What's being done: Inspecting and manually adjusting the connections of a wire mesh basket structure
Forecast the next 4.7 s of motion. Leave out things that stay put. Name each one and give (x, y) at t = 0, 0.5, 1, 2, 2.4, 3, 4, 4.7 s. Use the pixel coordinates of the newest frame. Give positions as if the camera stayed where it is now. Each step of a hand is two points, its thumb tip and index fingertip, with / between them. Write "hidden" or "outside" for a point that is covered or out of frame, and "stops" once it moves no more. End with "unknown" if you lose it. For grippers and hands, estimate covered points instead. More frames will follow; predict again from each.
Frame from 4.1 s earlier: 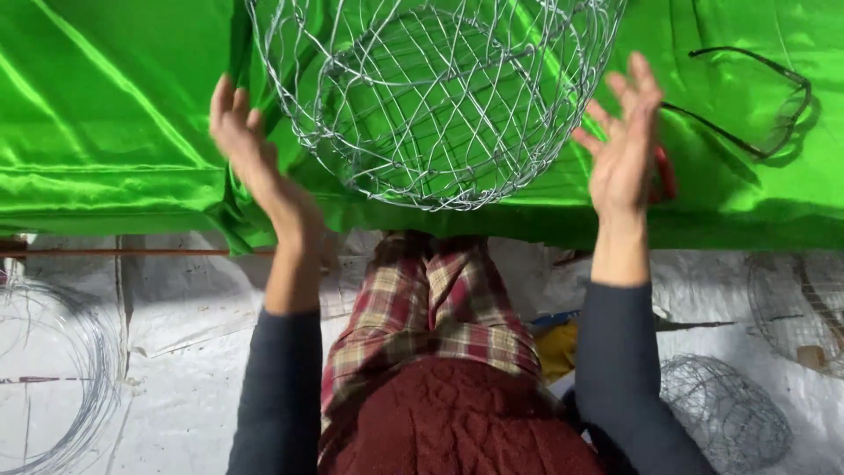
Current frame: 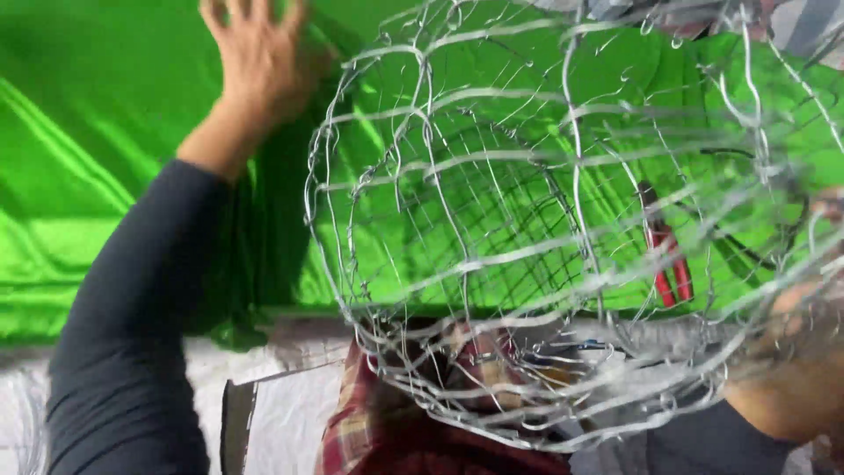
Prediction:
large silver wire mesh basket: hidden hidden (438, 285) (455, 215) (451, 211) (454, 209) (477, 219) (455, 195)
left hand: (315, 44)/(291, 8) (299, 232)/(264, 192) (341, 352)/(317, 322) (455, 355)/(405, 330) (454, 353)/(403, 326) (413, 367)/(362, 324) (171, 185)/(183, 64) (357, 328)/(332, 315)

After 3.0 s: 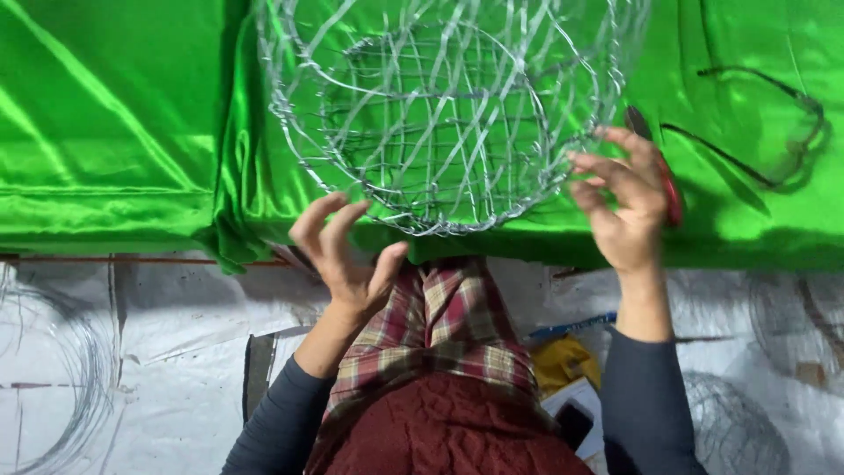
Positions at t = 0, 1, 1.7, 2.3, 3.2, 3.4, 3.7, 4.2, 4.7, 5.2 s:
large silver wire mesh basket: (446, 90) (457, 74) (449, 86) (447, 97) (435, 92) (435, 90) (439, 85) (430, 84) (436, 90) (452, 95)
left hand: (408, 241)/(367, 202) (225, 17)/outside (359, 187)/(339, 172) (458, 221)/(433, 206) (442, 211)/(422, 203) (416, 211)/(406, 195) (318, 168)/(281, 134) (258, 102)/(260, 77) (252, 88)/(286, 69) (275, 87)/(231, 52)
right hand: (576, 178)/(574, 157) (635, 125)/(679, 68) (563, 178)/(622, 125) (542, 182)/(542, 170) (565, 183)/(576, 155) (611, 149)/(627, 123) (628, 132)/(623, 98) (565, 133)/(560, 139) (564, 125)/(564, 136) (602, 142)/(619, 131)

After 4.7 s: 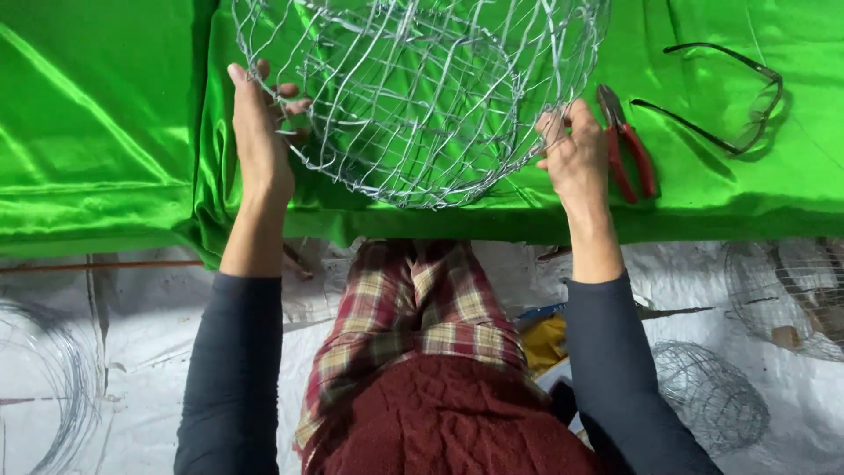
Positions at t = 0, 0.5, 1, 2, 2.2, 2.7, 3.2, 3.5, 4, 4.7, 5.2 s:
large silver wire mesh basket: (419, 77) (442, 75) (444, 82) (434, 79) (441, 76) (438, 73) (429, 73) (430, 71) (443, 69) (443, 68) (452, 66)
left hand: (235, 76)/(268, 60) (259, 72)/(212, 38) (428, 127)/(372, 63) (423, 170)/(400, 134) (401, 165)/(400, 159) (418, 177)/(395, 181) (380, 176)/(380, 162) (339, 83)/(323, 56) (356, 84)/(341, 82) outside outside
right hand: (544, 108)/(545, 120) (582, 121)/(598, 109) (463, 175)/(485, 152) (532, 121)/(544, 84) (512, 130)/(519, 141) (515, 144)/(515, 151) (537, 135)/(539, 105) (531, 99)/(539, 84) (540, 100)/(539, 90) (617, 69)/(634, 26) (631, 73)/(637, 5)

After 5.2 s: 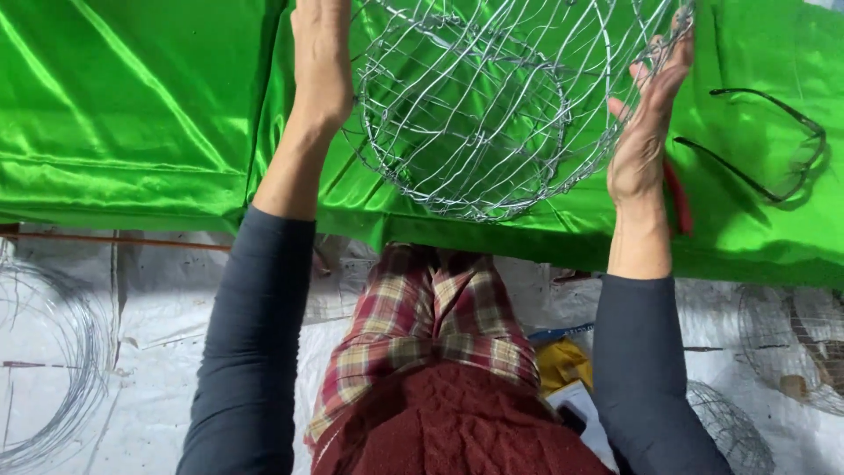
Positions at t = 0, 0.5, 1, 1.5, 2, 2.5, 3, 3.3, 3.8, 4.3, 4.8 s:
large silver wire mesh basket: (504, 82) (492, 82) (490, 74) (481, 81) (480, 85) (479, 87) (473, 93) (461, 95) (467, 78) (477, 87) (478, 105)
left hand: outside (474, 126)/(437, 62) (459, 131)/(424, 69) (452, 137)/(417, 75) (451, 135)/(417, 74) (450, 132)/(421, 73) (441, 127)/(411, 65) (343, 107)/(290, 63) (277, 52)/outside (268, 15)/outside (398, 187)/(392, 168)
right hand: (678, 104)/(689, 40) (579, 165)/(603, 144) (551, 172)/(574, 152) (560, 160)/(584, 145) (559, 156)/(585, 143) (551, 139)/(574, 154) (538, 135)/(563, 148) (591, 135)/(601, 122) (630, 120)/(644, 55) (597, 161)/(664, 100) (580, 199)/(637, 138)

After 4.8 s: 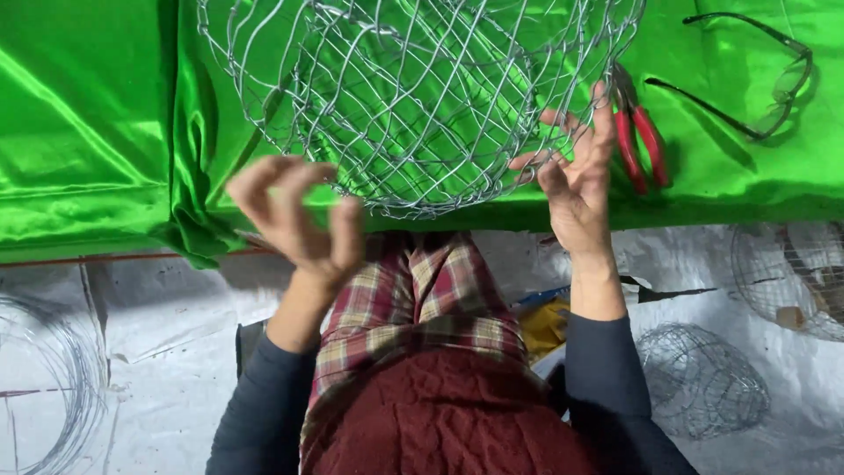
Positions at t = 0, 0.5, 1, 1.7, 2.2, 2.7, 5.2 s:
large silver wire mesh basket: (419, 77) (419, 65) (422, 60) (403, 65) (426, 64) (426, 47) (406, 2)
left hand: (331, 183)/(323, 162) (395, 212)/(368, 193) (445, 205)/(422, 185) (446, 213)/(414, 190) (400, 136)/(384, 79) outside outside
right hand: (545, 169)/(601, 93) (577, 157)/(625, 109) (578, 146)/(532, 142) (561, 132)/(533, 155) (635, 93)/(645, 68) (451, 12)/outside outside

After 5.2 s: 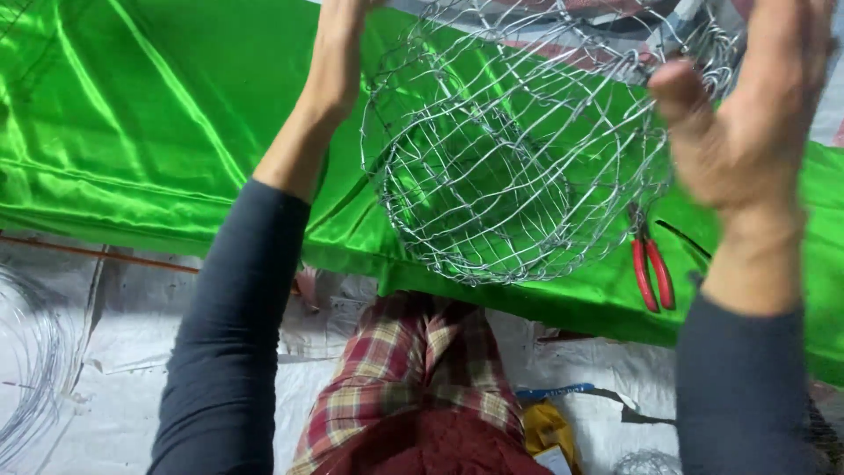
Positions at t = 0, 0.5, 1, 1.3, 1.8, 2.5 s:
large silver wire mesh basket: (527, 139) (525, 121) (522, 126) (519, 127) (537, 141) (510, 143)
left hand: outside (391, 50)/(411, 22) (400, 45)/(413, 11) (393, 44)/(409, 8) (373, 14)/outside (406, 23)/outside
right hand: (659, 86)/outside outside outside outside outside (595, 24)/outside

